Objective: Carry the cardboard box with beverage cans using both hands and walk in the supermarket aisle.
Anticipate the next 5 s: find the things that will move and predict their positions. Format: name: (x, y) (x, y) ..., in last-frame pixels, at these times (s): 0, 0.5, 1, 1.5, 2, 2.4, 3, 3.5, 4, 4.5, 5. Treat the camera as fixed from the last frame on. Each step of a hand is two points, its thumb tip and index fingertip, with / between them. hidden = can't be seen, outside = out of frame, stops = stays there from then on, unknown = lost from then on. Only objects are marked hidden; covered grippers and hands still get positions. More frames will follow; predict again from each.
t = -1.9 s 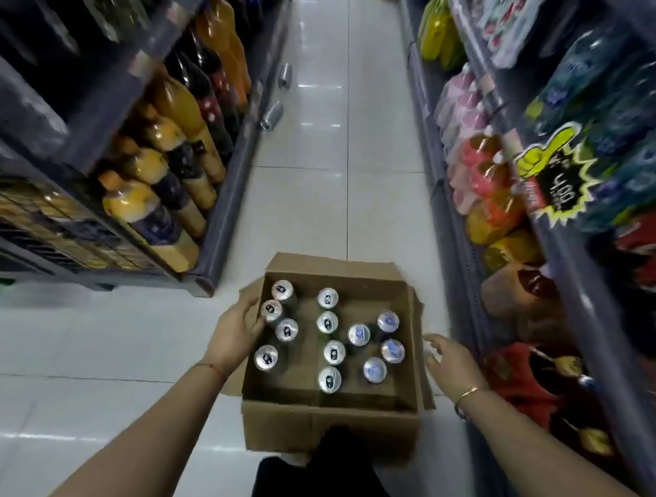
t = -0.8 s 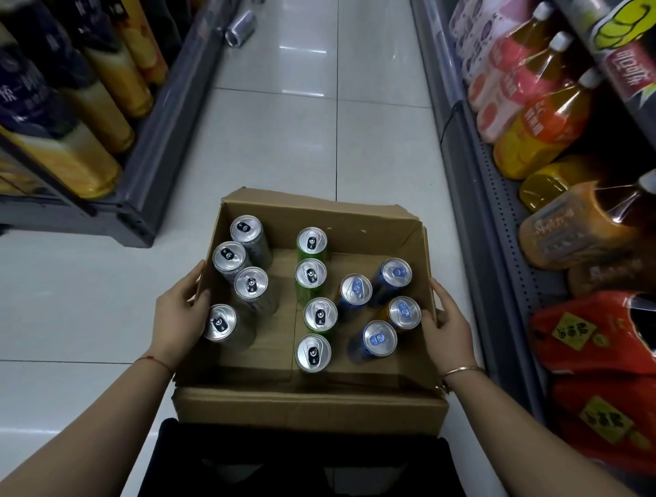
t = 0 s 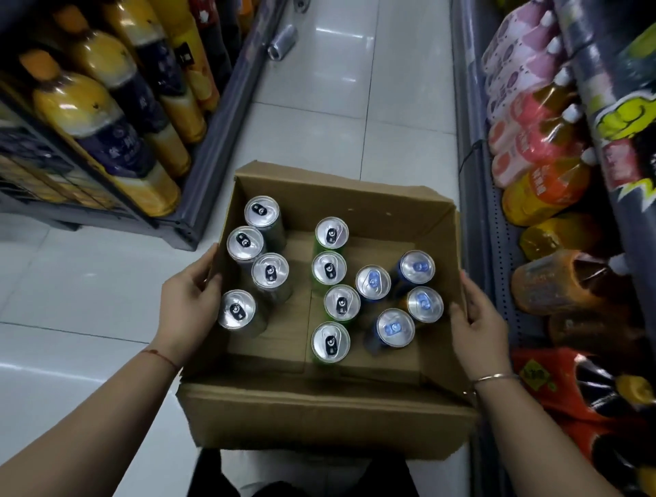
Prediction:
open cardboard box: (336, 313) outside outside outside outside outside outside outside outside outside outside
silver beverage can: (242, 313) (147, 33) outside outside outside outside outside outside outside stops
silver beverage can: (274, 277) outside outside outside outside outside outside outside outside stops
silver beverage can: (247, 247) outside outside outside outside outside outside outside outside stops
silver beverage can: (266, 219) outside outside outside outside outside outside outside outside stops
green beverage can: (341, 305) outside outside outside outside outside outside outside outside stops
green beverage can: (331, 344) (480, 96) outside outside outside outside outside outside outside stops
green beverage can: (331, 236) outside outside outside outside outside outside outside outside stops
green beverage can: (329, 272) outside outside outside outside outside outside outside stops
blue beverage can: (372, 286) outside outside outside outside outside outside outside outside stops
blue beverage can: (391, 331) (646, 90) outside outside outside outside outside outside outside outside outside
blue beverage can: (413, 272) outside outside outside outside outside outside outside stops
blue and orange beverage can: (422, 305) outside outside outside outside outside outside outside outside stops
left hand: (216, 276)/(219, 243) outside outside outside outside outside outside outside outside outside outside
right hand: (451, 305)/(460, 268) outside outside outside outside outside outside outside outside outside outside

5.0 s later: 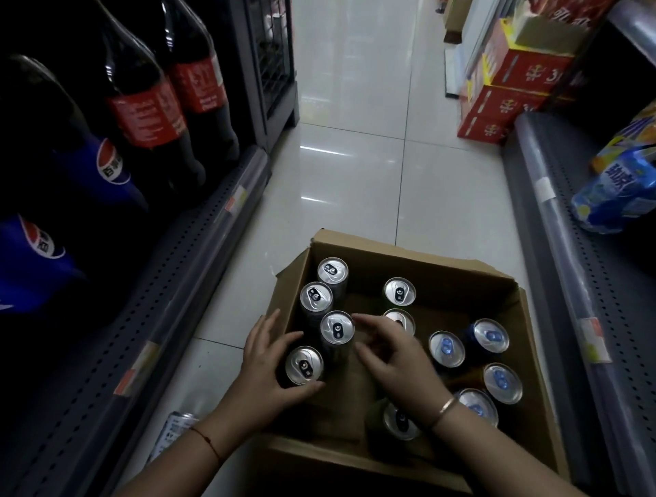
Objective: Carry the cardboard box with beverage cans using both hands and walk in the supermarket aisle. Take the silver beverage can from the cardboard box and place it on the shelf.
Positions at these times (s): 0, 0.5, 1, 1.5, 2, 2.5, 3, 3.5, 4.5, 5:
silver beverage can: (304, 369) (305, 370) (292, 342) hidden hidden hidden hidden hidden hidden hidden
left hand: (320, 385)/(306, 333) (320, 395)/(309, 345) (312, 364)/(299, 318) unknown
right hand: (354, 347)/(348, 317) (324, 354)/(343, 307) (326, 352)/(335, 308) unknown

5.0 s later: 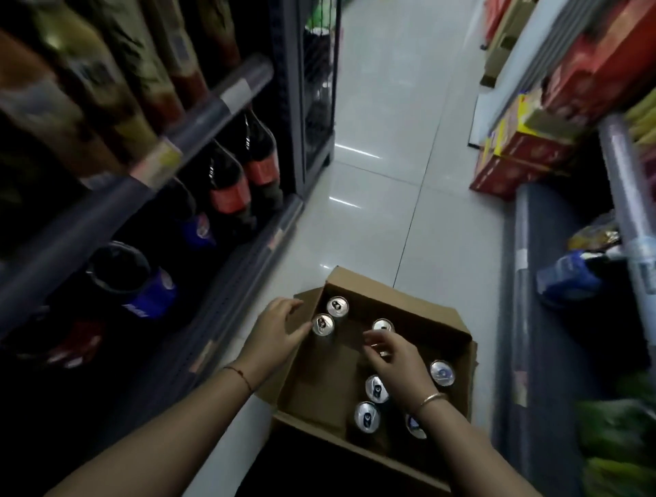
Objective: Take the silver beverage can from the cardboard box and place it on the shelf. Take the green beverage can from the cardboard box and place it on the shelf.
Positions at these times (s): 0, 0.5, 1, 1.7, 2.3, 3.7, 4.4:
left hand: (312, 323)/(305, 301) (331, 340)/(323, 308) (329, 340)/(323, 316) unknown
right hand: (365, 351)/(358, 340) (335, 323)/(346, 298) (334, 328)/(343, 305) unknown

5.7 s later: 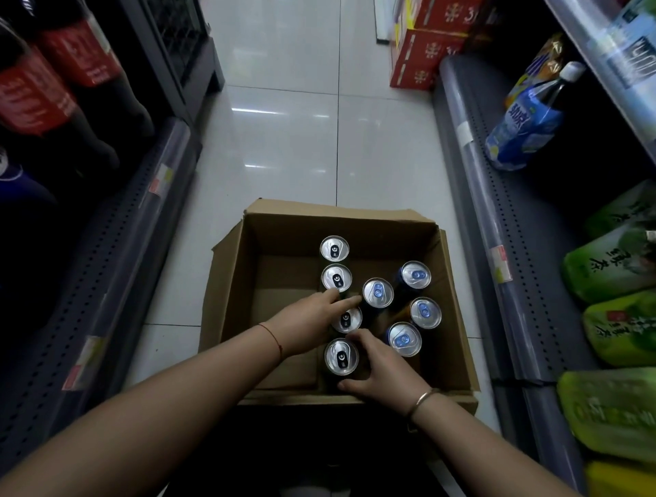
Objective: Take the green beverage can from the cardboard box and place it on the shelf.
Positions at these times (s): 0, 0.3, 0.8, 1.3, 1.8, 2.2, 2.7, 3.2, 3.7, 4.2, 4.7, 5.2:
green beverage can: (346, 320) (330, 322) (180, 194) hidden hidden hidden hidden hidden hidden hidden hidden hidden
green beverage can: (341, 359) (343, 358) (309, 201) hidden hidden hidden hidden hidden hidden hidden hidden hidden
left hand: (329, 323)/(358, 292) (331, 337)/(334, 308) (226, 240)/(195, 167) unknown
right hand: (337, 387)/(343, 338) (336, 378)/(346, 344) (299, 243)/(322, 159) unknown

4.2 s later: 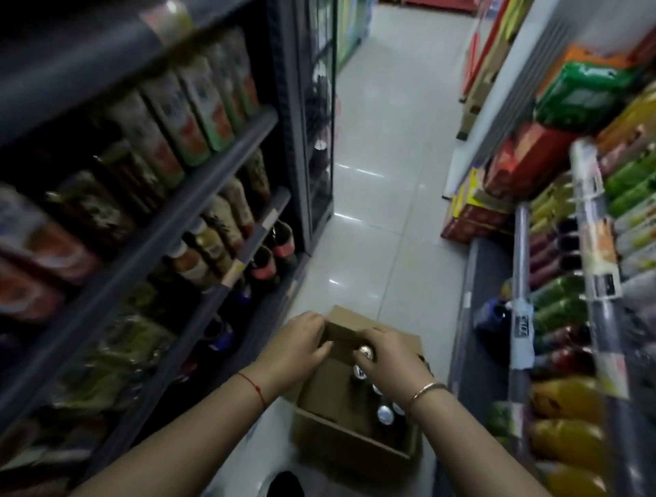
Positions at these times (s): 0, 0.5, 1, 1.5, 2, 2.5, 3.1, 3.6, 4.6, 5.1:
green beverage can: (365, 355) (365, 355) (365, 354) (359, 353) (350, 358) (323, 330) outside hidden outside hidden
green beverage can: (361, 372) (361, 372) (360, 371) (360, 371) (360, 376) (345, 342) outside outside outside outside
left hand: (335, 338)/(333, 321) (349, 371)/(352, 364) (355, 359)/(369, 340) (358, 361)/(363, 346) (350, 367)/(355, 350) (329, 343)/(324, 317) unknown
right hand: (354, 351)/(351, 333) (364, 393)/(369, 387) (355, 379)/(365, 368) (351, 373)/(368, 359) (350, 378)/(361, 368) (337, 353)/(346, 332) outside unknown

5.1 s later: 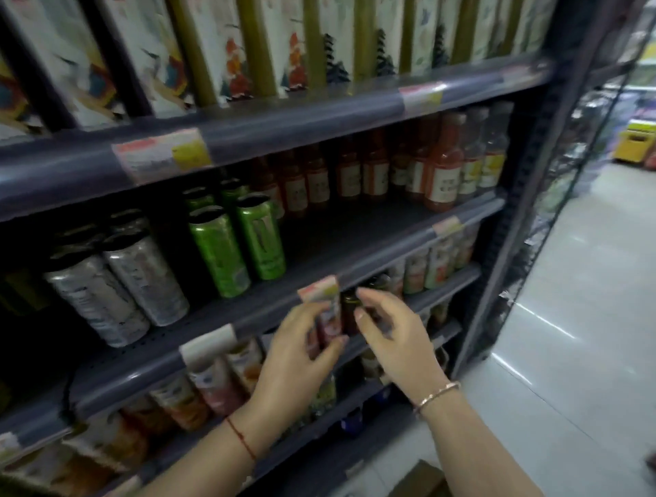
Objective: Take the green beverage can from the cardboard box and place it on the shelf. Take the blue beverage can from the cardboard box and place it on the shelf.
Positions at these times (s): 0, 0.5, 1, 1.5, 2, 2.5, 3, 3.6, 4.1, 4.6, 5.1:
blue beverage can: outside outside outside outside outside outside (484, 323) (325, 195) (295, 183) (295, 181) (314, 198)
blue beverage can: outside outside outside outside outside outside (540, 319) (354, 186) (321, 180) (322, 175) (337, 189)
left hand: (348, 335)/(340, 301) outside outside outside outside outside/(500, 484) (492, 331)/(478, 284) (336, 177)/(314, 164) (304, 176)/(279, 170) (310, 180)/(276, 173) (405, 277)/(379, 250)
right hand: (357, 315)/(351, 291) outside outside outside outside outside (514, 326)/(537, 292) (343, 176)/(349, 164) (312, 175)/(312, 168) (314, 181)/(320, 161) (436, 312)/(435, 298)

